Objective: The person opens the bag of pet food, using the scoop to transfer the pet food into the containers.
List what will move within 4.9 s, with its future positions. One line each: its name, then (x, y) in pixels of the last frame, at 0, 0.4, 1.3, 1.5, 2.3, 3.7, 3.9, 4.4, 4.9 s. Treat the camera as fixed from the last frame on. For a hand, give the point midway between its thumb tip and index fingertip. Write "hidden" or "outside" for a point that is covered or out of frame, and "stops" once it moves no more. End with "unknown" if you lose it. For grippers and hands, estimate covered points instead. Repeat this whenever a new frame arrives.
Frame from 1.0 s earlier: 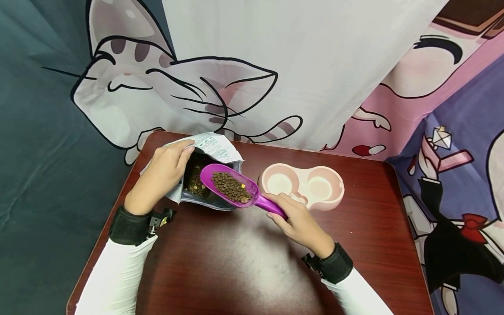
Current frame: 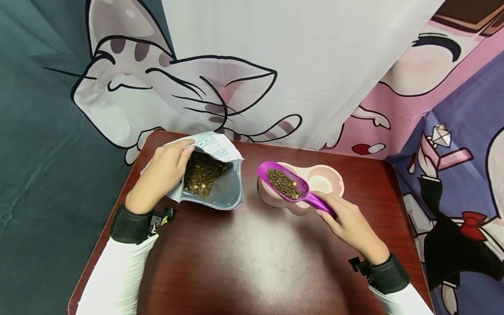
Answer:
purple plastic scoop: (292, 187) (303, 187) (303, 184) (304, 183) (304, 181) (303, 174) (297, 175) (284, 181) (260, 190)
right hand: (309, 203) (318, 199) (318, 191) (317, 190) (316, 186) (318, 179) (314, 182) (308, 191) (283, 195)

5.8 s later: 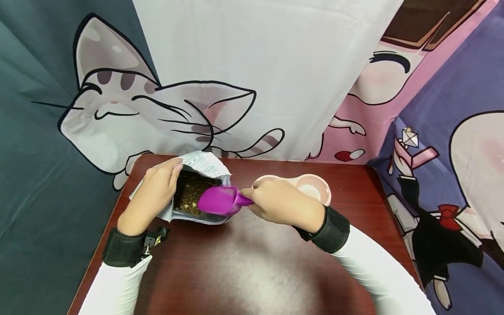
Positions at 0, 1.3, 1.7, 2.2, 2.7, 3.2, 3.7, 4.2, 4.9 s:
purple plastic scoop: (224, 200) (212, 199) (212, 199) (208, 199) (204, 199) (202, 198) (203, 198) (203, 199) (209, 194)
right hand: (243, 203) (222, 205) (222, 204) (216, 204) (212, 205) (209, 204) (208, 203) (208, 204) (215, 199)

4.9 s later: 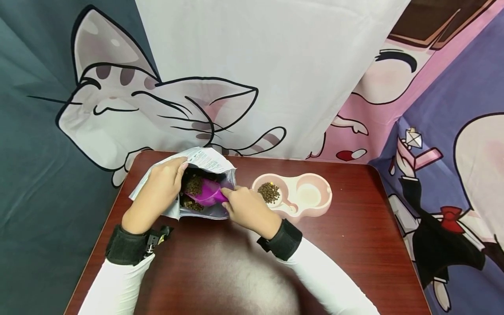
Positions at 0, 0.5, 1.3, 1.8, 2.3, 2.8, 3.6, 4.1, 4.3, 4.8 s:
purple plastic scoop: (209, 192) (215, 191) (219, 194) (220, 194) (229, 195) (256, 192) (305, 189) (325, 193) (330, 194) (332, 196)
right hand: (216, 198) (228, 199) (237, 207) (238, 208) (249, 208) (275, 205) (321, 204) (340, 206) (345, 206) (347, 205)

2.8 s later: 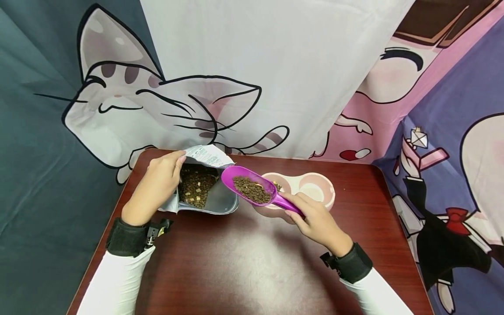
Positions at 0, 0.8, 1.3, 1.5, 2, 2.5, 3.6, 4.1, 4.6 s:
purple plastic scoop: (258, 191) (308, 188) (328, 192) (333, 194) (335, 195) (333, 193) (333, 189) (337, 183) (348, 173)
right hand: (277, 204) (324, 204) (343, 205) (349, 206) (350, 205) (346, 199) (345, 190) (349, 184) (359, 183)

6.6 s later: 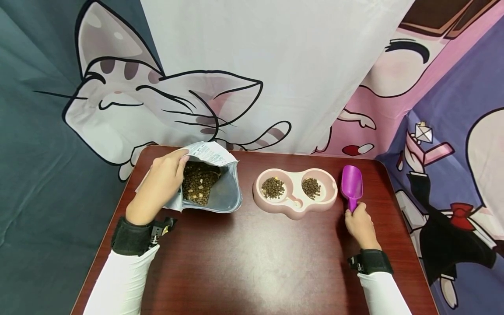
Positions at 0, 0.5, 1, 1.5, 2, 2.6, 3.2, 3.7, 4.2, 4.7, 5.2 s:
teal and white pet food bag: (198, 178) (198, 177) (197, 178) (197, 178) (198, 177) (198, 178) (198, 179) (197, 178) (194, 178) (199, 174) (211, 173)
left hand: (182, 153) (182, 154) (183, 154) (182, 153) (183, 152) (185, 154) (185, 157) (186, 172) (185, 192) (184, 189) (192, 185)
right hand: (349, 206) (342, 217) (338, 217) (343, 213) (338, 186) (279, 170) (228, 172) (223, 170) (222, 162) (228, 159) (240, 153)

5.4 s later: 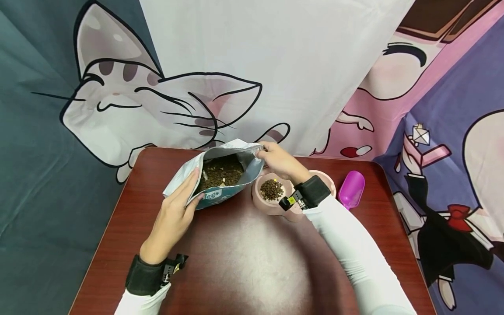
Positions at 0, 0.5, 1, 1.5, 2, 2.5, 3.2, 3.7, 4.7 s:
teal and white pet food bag: (217, 174) (227, 175) (229, 175) (229, 174) (228, 174) (228, 180) (224, 176) stops
pink double pet bowl: (294, 193) (294, 193) (294, 193) (294, 193) (295, 195) (302, 202) stops
left hand: (195, 184) (203, 181) (201, 177) (200, 170) (191, 168) (183, 167) (178, 155) (179, 152) (248, 157)
right hand: (246, 152) (260, 150) (265, 139) (256, 141) (265, 145) (271, 160) (264, 156) (266, 151) (265, 151)

